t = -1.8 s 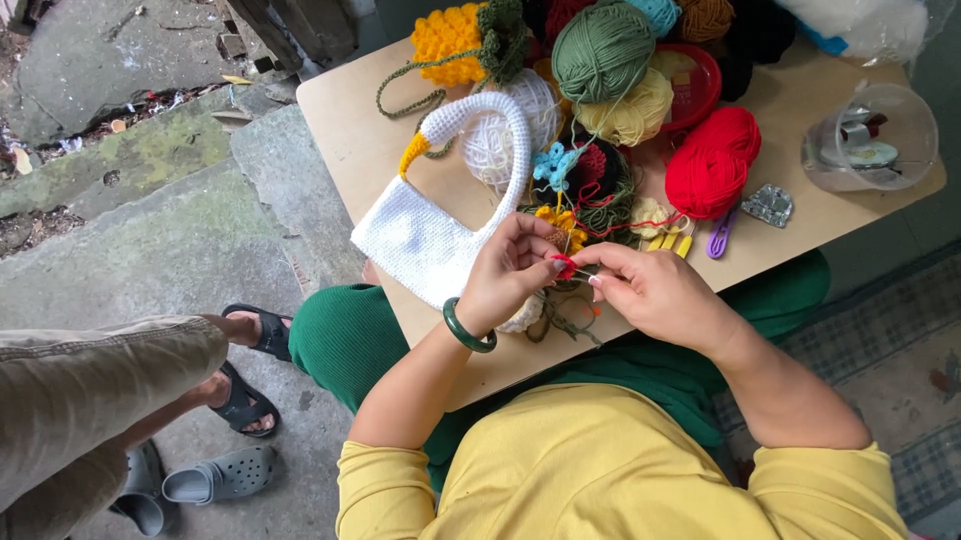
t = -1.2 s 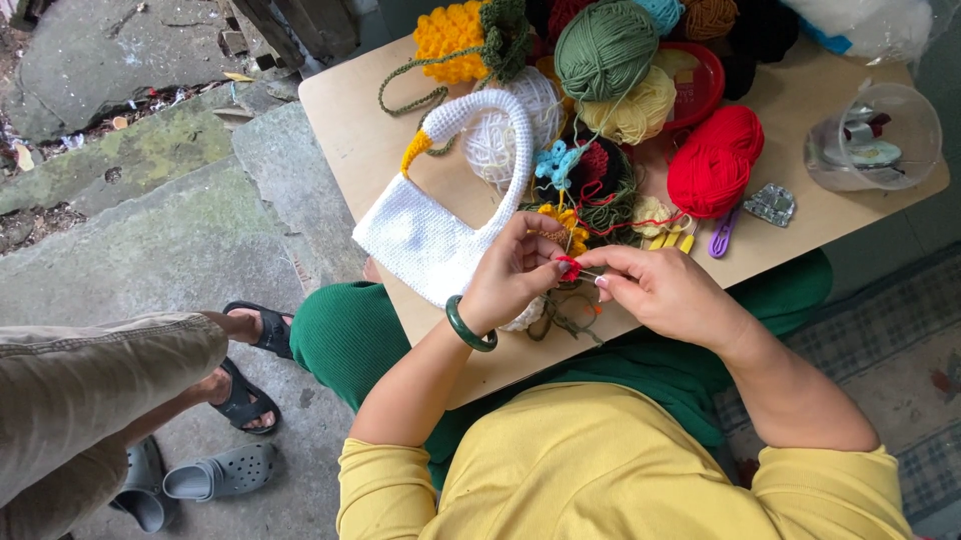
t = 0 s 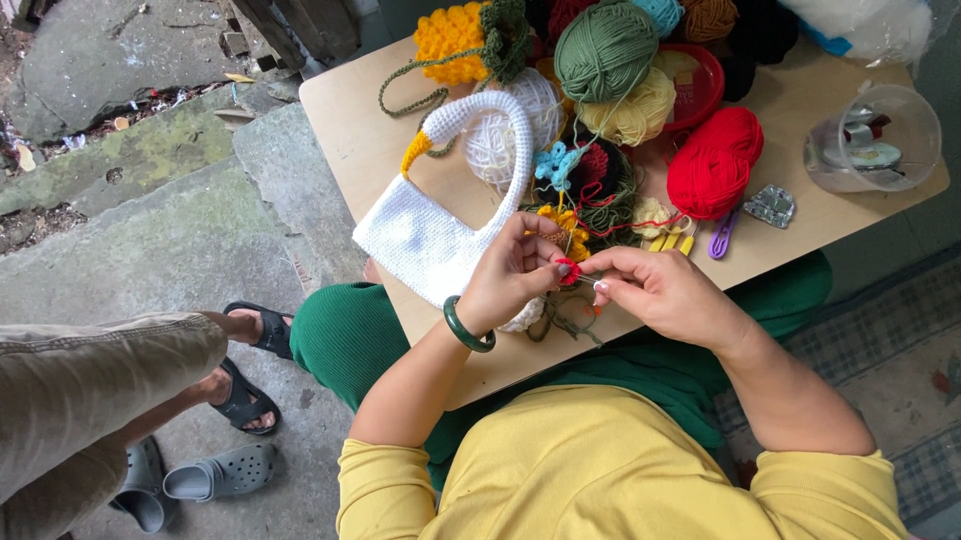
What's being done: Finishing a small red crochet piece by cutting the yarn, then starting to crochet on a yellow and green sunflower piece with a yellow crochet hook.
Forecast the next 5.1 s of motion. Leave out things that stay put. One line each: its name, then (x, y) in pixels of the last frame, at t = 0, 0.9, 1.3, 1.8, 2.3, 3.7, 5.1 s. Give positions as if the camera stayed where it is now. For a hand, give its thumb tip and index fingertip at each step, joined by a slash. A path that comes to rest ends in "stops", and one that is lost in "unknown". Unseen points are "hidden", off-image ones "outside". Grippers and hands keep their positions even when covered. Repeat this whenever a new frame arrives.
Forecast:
small red crochet piece: (568, 272) (570, 272) (569, 277) (566, 265) (564, 263) (574, 252) (576, 252)
yellow crochet hook: (590, 279) (626, 284) (614, 284) (587, 270) (585, 272) (618, 266) (619, 265)
left hand: (565, 272)/(556, 231) (566, 267)/(568, 253) (566, 273)/(568, 259) (567, 269)/(567, 244) (563, 269)/(557, 241) (568, 257)/(560, 236) (562, 245)/(574, 232)
right hand: (605, 287)/(581, 272) (595, 280)/(585, 264) (593, 281)/(587, 273) (597, 271)/(584, 263) (597, 272)/(580, 262) (585, 255)/(579, 243) (572, 258)/(575, 241)

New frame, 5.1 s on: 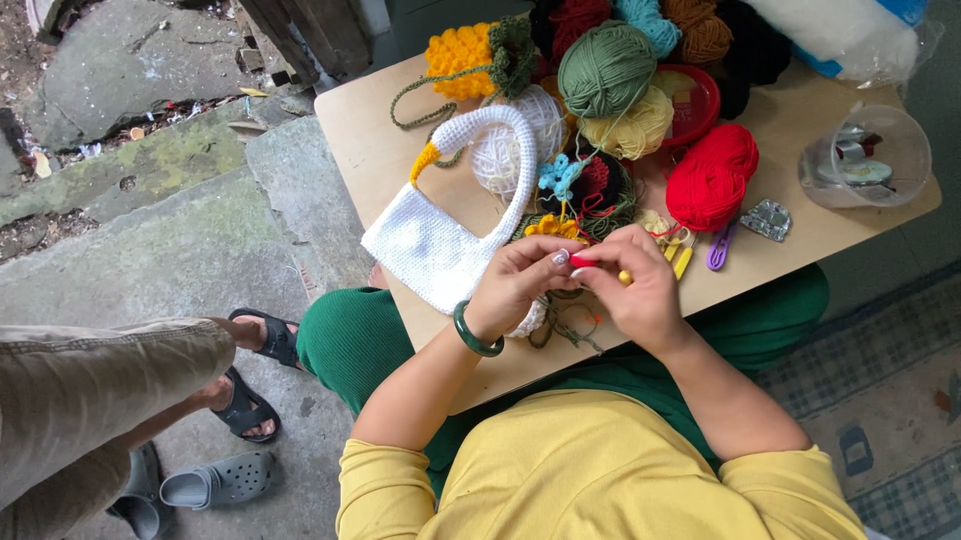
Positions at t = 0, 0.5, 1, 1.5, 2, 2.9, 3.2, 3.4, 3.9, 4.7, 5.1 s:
small red crochet piece: (581, 262) (581, 266) (581, 275) (580, 272) (577, 268) (571, 264) (572, 276) (575, 283) (580, 294) (577, 271) (569, 269)
yellow crochet hook: (623, 276) (614, 317) (613, 325) (610, 313) (613, 314) (635, 289) (632, 291) (633, 293) (629, 296) (634, 301) (630, 292)
left hand: (568, 256)/(579, 243) (576, 270)/(575, 260) (573, 275)/(574, 281) (574, 268)/(574, 281) (572, 266)/(576, 273) (558, 250)/(584, 250) (565, 260)/(587, 274) (569, 268)/(580, 290) (576, 286)/(580, 297) (577, 281)/(572, 273) (569, 275)/(567, 270)
right hand: (577, 269)/(580, 252) (592, 254)/(590, 266) (598, 261)/(589, 275) (592, 262)/(579, 268) (588, 264)/(579, 269) (588, 268)/(590, 257) (599, 264)/(596, 263) (602, 264)/(598, 267) (592, 271)/(589, 267) (613, 269)/(601, 264) (595, 265)/(587, 265)

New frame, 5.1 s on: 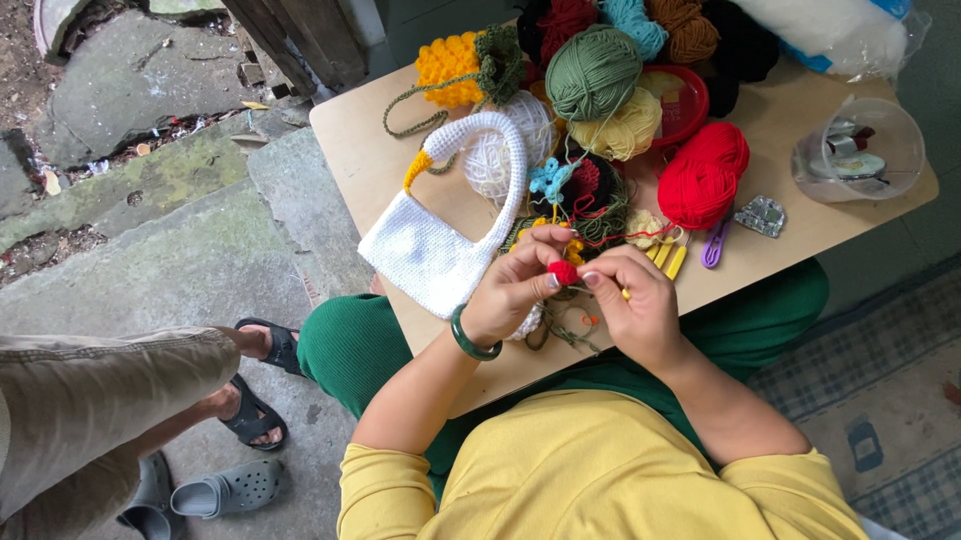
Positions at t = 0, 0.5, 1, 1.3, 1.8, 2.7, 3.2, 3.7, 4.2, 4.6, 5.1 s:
small red crochet piece: (563, 273) (569, 260) (577, 265) (574, 276) (581, 280) (590, 286) (583, 269) (582, 273) (586, 265) (584, 274) (589, 273)
yellow crochet hook: (625, 294) (623, 316) stops
left hand: (564, 279)/(562, 274) (561, 263)/(566, 258) (566, 272)/(569, 259) (563, 267)/(568, 270) (573, 277)/(574, 280) (576, 285)/(577, 282) (586, 284)/(580, 250) (574, 277)/(576, 237) (573, 272)/(575, 250) (588, 288)/(585, 254) (581, 281)/(586, 251)
right hand: (589, 269)/(581, 269) (597, 265)/(579, 261) (592, 272)/(582, 268) (588, 278)/(579, 277) (584, 280)/(574, 280) (589, 293)/(592, 286) (601, 268)/(584, 265) (597, 269)/(585, 267) (599, 259)/(591, 268) stops

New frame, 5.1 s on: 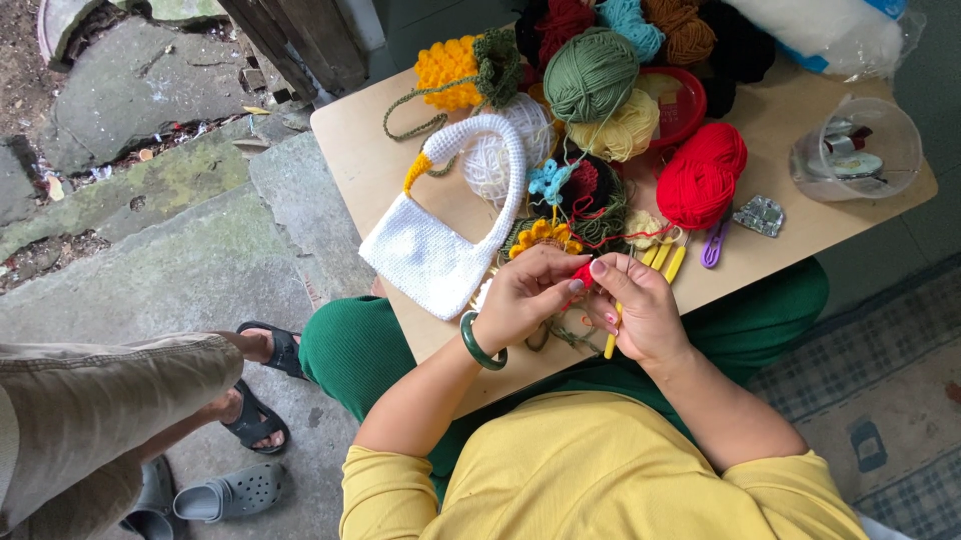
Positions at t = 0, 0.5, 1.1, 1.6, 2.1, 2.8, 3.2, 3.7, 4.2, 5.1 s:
yellow crochet hook: (614, 321) (614, 321) (612, 325) (624, 322) (632, 286) (625, 296) (621, 302) (629, 294) (622, 312) (630, 303)
left hand: (577, 284)/(582, 255) (570, 273)/(578, 257) (576, 285)/(575, 251) (527, 244)/(529, 229) (522, 258)/(519, 238) (573, 282)/(575, 277) (557, 289)/(579, 289) (561, 283)/(576, 286) (589, 299)/(590, 290) (566, 279)/(567, 238)
right hand: (597, 264)/(589, 276) (594, 268)/(583, 273) (592, 280)/(583, 279) (604, 273)/(595, 271) (591, 276)/(589, 272) (593, 274)/(600, 274) (593, 281)/(598, 281) (595, 277)/(593, 280) (607, 270)/(591, 265) (599, 285)/(611, 259)

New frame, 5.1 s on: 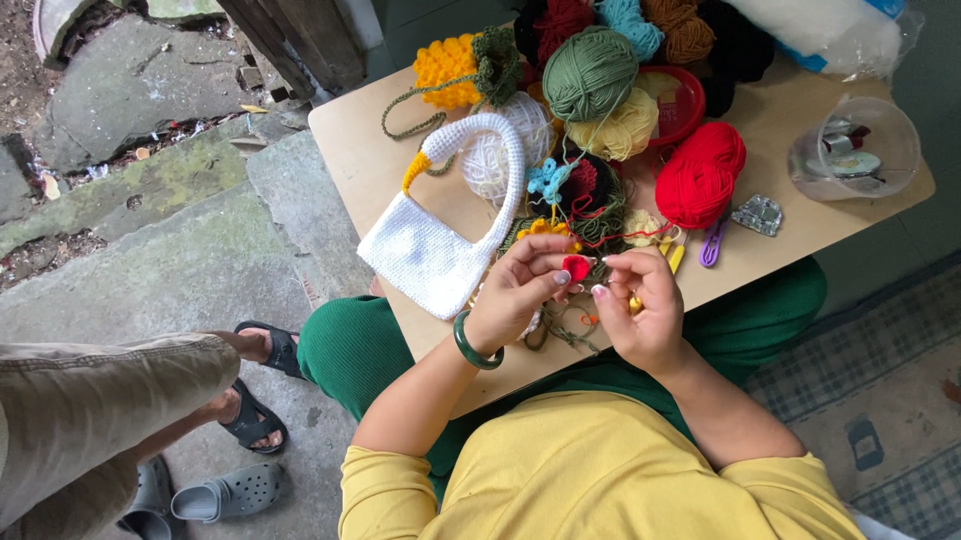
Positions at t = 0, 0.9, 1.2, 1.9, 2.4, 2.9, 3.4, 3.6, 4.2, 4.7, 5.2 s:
small red crochet piece: (575, 268) (444, 241) (445, 239) stops
yellow crochet hook: (632, 303) (715, 281) (688, 291) (654, 283) (646, 286) hidden hidden hidden hidden (558, 269) (543, 292)
red yarn strand: (628, 234) (628, 234) (628, 234) (605, 222) (588, 228) (519, 270) (520, 284) (519, 280) (530, 279) (505, 267) (521, 260)
left hand: (568, 278)/(568, 237) (434, 245)/(444, 242) (436, 243)/(440, 240) (558, 208)/(550, 206) (526, 204)/(533, 195) (490, 259)/(494, 240) (523, 287)/(526, 282) (523, 296)/(529, 287) (531, 287)/(539, 280) (499, 263)/(508, 272) (518, 271)/(532, 268)
right hand: (601, 285)/(613, 258) (687, 253)/(715, 229) (652, 267)/(654, 257) (621, 267)/(623, 253) (608, 270)/(609, 255) (540, 263)/(531, 256) (529, 273)/(516, 271) (526, 263)/(517, 256) (534, 259)/(528, 257) (571, 270)/(558, 269) (550, 299)/(524, 255)

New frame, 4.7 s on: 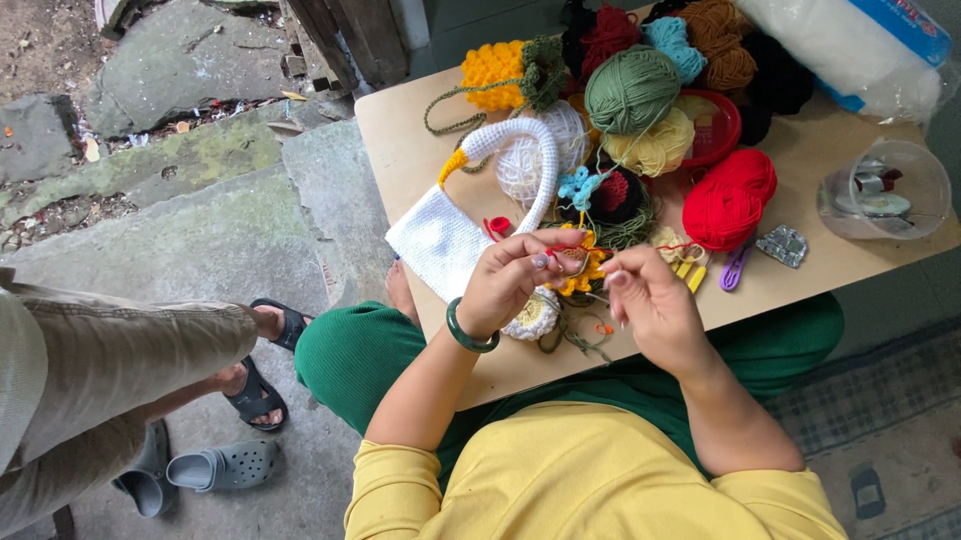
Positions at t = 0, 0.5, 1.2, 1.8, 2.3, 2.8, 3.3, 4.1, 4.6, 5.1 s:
yellow crochet hook: (604, 270) (588, 291) (585, 284) (591, 292) (602, 303) (603, 301) (593, 301) (591, 301) (599, 296) (640, 320)
red yarn strand: (556, 261) (575, 254) (576, 258) (577, 269) (582, 286) (581, 274) (581, 278) (582, 275) (590, 267) (602, 280)
left hand: (546, 258)/(554, 268) (567, 266)/(581, 265) (571, 268)/(578, 264) (572, 274)/(576, 278) (576, 282)/(584, 295) (571, 272)/(582, 278) (578, 286)/(583, 282) (577, 291)/(585, 294) (583, 282)/(585, 288) (579, 286)/(577, 309)
right hand: (617, 273)/(603, 271) (593, 298)/(572, 253) (591, 296)/(580, 263) (598, 303)/(583, 277) (616, 311)/(586, 287) (618, 313)/(593, 277) (601, 313)/(581, 276) (599, 311)/(590, 275) (607, 300)/(599, 292) (619, 300)/(607, 297)

